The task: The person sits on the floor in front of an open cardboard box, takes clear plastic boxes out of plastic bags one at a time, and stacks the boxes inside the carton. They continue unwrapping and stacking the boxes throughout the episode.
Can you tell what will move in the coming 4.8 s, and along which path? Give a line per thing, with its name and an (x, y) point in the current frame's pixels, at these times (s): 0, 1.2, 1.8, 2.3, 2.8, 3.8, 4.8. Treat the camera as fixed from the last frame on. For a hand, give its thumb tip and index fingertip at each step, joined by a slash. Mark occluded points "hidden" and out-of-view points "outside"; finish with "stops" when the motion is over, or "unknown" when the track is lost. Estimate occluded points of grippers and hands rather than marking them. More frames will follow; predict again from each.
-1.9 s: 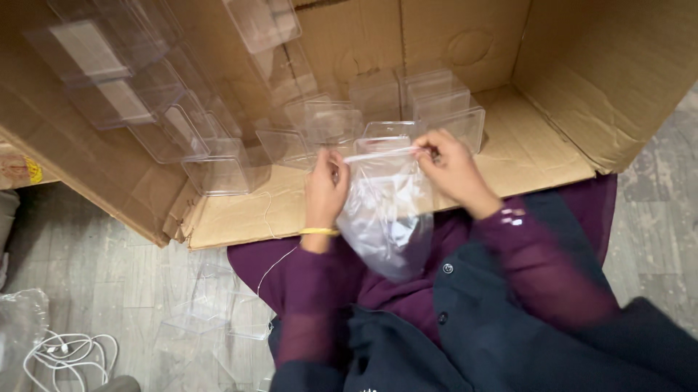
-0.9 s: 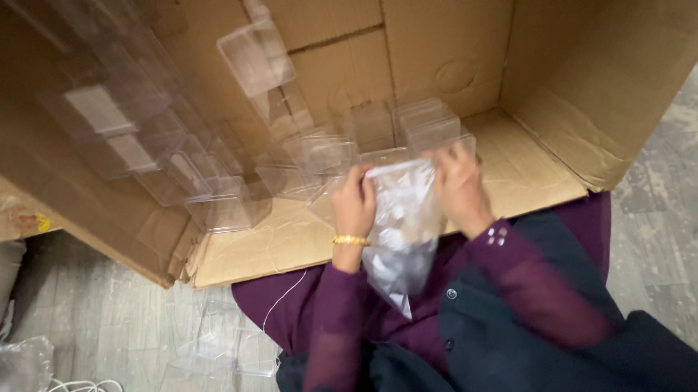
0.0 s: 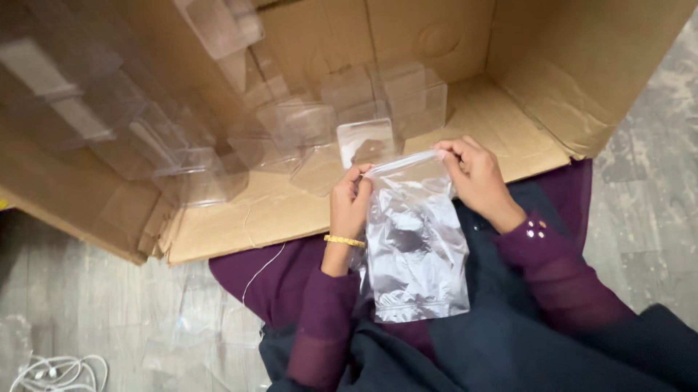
clear plastic bag: (414, 240) (385, 238) hidden hidden hidden hidden hidden
clear plastic bag: hidden hidden (378, 227) (396, 200) (397, 210) (434, 142) (421, 234)
clear plastic box: (416, 259) (384, 255) hidden hidden hidden hidden hidden
clear plastic box: (419, 110) (419, 110) (419, 110) (419, 110) (419, 110) (430, 123) (416, 234)
left hand: (367, 176)/(375, 166) (344, 168)/(342, 173) (358, 169)/(357, 152) (357, 151)/(369, 146) (373, 146)/(385, 144) (390, 106)/(384, 106) (358, 190)/(367, 191)
right hand: (444, 155)/(438, 147) (403, 172)/(374, 177) (691, 163)/outside (650, 51)/(693, 21) (399, 159)/(392, 161) (463, 90)/(454, 82) (425, 182)/(422, 180)

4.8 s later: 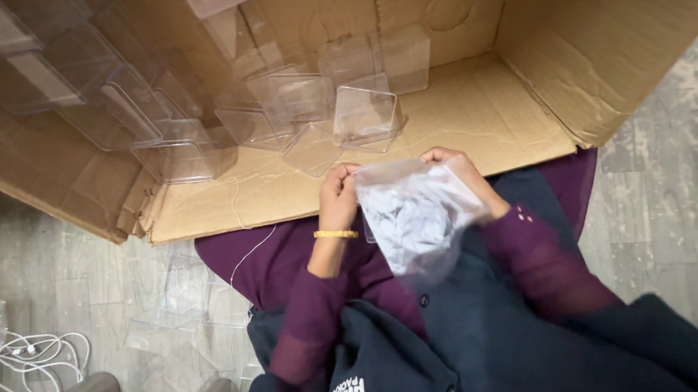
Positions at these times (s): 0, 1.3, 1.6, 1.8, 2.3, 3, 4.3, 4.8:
clear plastic bag: (417, 218) (502, 155) (681, 98) hidden hidden hidden hidden hidden
clear plastic box: (412, 218) (496, 172) (675, 96) hidden hidden hidden hidden hidden
clear plastic box: hidden hidden hidden hidden (365, 120) (370, 111) (313, 152) (315, 158)
left hand: (353, 171)/(362, 171) (354, 112)/(349, 99) (321, 127)/(321, 119) (324, 131)/(324, 120) (336, 128)/(333, 110) (321, 113)/(299, 86) (271, 142)/(308, 126) (273, 144)/(309, 129)
right hand: (423, 164)/(420, 162) (567, 117)/(535, 104) outside (670, 38)/(654, 46) (589, 51)/outside (372, 145)/(403, 75) (334, 192)/(305, 99) (339, 197)/(309, 112)

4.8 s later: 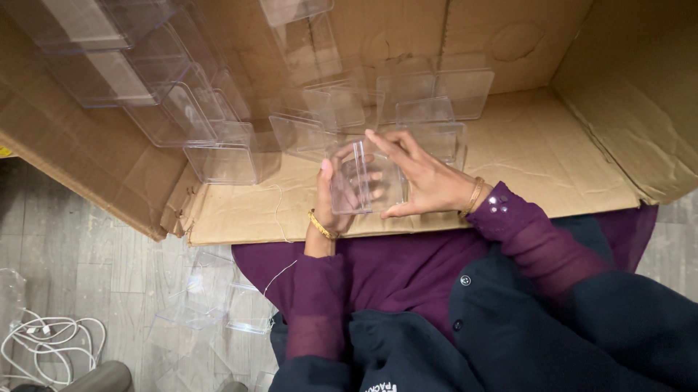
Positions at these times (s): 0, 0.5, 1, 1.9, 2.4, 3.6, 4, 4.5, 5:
clear plastic box: (365, 177) (361, 170) (358, 166) (450, 110) (428, 112) (377, 123) stops
clear plastic box: hidden hidden hidden hidden hidden (315, 154) (314, 142) (303, 150) (308, 170)
left hand: (323, 158)/(356, 144) (320, 153)/(352, 143) (344, 147)/(329, 151) (377, 152)/(369, 136) (374, 159)/(364, 137) (315, 169)/(305, 136) (285, 159)/(294, 131) (270, 170)/(297, 137) (267, 180)/(290, 139)
right hand: (385, 221)/(370, 132) (377, 215)/(369, 124) (365, 201)/(352, 128) (446, 155)/(446, 97) (450, 122)/(464, 78) (389, 160)/(397, 146) (394, 156)/(394, 131) (399, 133)/(385, 117) (342, 167)/(341, 146)

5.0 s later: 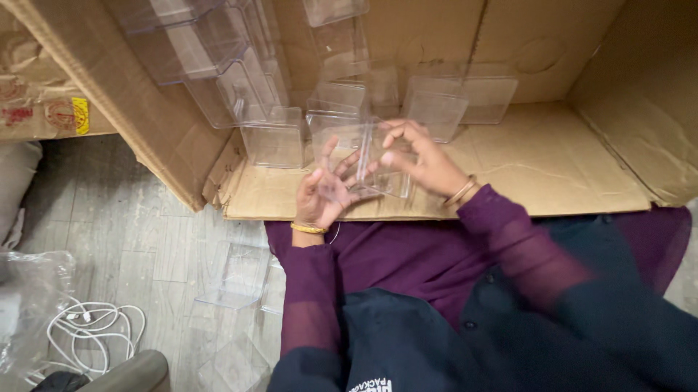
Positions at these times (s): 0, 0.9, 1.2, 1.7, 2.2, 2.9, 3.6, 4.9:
clear plastic box: (354, 163) (365, 167) (370, 170) (371, 170) (377, 169) (370, 171) (371, 167) (378, 166)
left hand: (317, 170)/(335, 135) (332, 149)/(361, 139) (335, 150)/(363, 139) (335, 152)/(361, 143) (330, 154)/(358, 145) (333, 153)/(362, 147) (329, 160)/(326, 125) (377, 201)/(347, 129)
right hand: (389, 161)/(387, 142) (378, 203)/(373, 111) (385, 209)/(372, 121) (388, 211)/(374, 126) (406, 199)/(405, 108) (387, 212)/(373, 126) (389, 206)/(377, 122) (396, 205)/(380, 120)

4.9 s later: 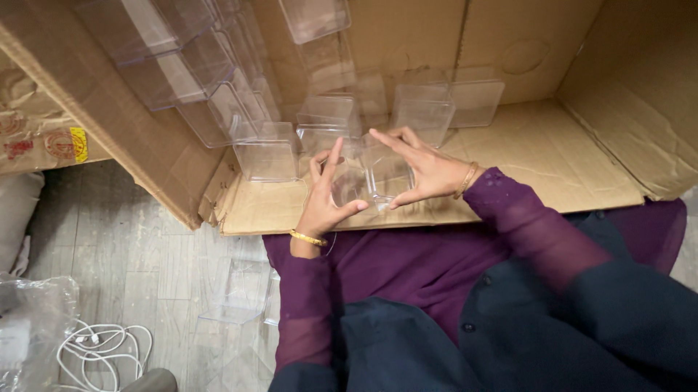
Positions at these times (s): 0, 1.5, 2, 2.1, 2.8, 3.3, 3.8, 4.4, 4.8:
clear plastic box: (371, 174) (364, 176) (365, 178) (365, 177) (363, 180) (368, 188) (364, 181) (435, 142) (430, 136)
left hand: (371, 208)/(339, 139) (375, 207)/(339, 142) (374, 204)/(334, 150) (374, 204)/(333, 151) (371, 199)/(345, 156) (338, 187)/(332, 151) (325, 171)/(340, 153) (384, 194)/(374, 169) (367, 177)/(363, 173)
right hand: (390, 211)/(370, 129) (383, 212)/(347, 139) (383, 212)/(349, 142) (383, 213)/(350, 144) (367, 207)/(344, 120) (430, 246)/(427, 40) (379, 201)/(374, 161) (440, 157)/(451, 128) (445, 153)/(454, 131)

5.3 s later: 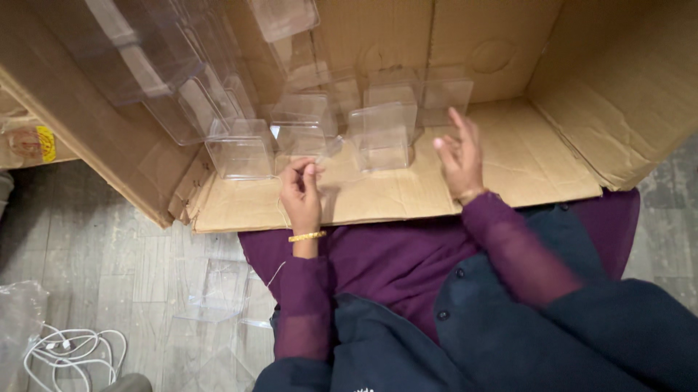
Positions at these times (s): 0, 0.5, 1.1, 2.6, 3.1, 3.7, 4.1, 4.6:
clear plastic box: (338, 96) (337, 92) (312, 159) (335, 182) (337, 180) (337, 182) (461, 120) (409, 77)
clear plastic lid: (376, 170) (387, 175) (396, 194) (356, 185) (361, 182) (341, 182) hidden hidden
left hand: (310, 166)/(312, 160) (349, 58)/(337, 41) (272, 149)/(282, 143) (303, 158)/(350, 158) (307, 157)/(352, 159) (303, 156)/(357, 153) (314, 156)/(332, 151) (360, 161)/(367, 150)
right hand: (437, 142)/(453, 109) (404, 179)/(406, 144) (399, 200)/(402, 179) (357, 222)/(345, 138) (360, 220)/(347, 138) (340, 217)/(340, 136) (441, 121)/(507, 80) (399, 82)/(414, 68)

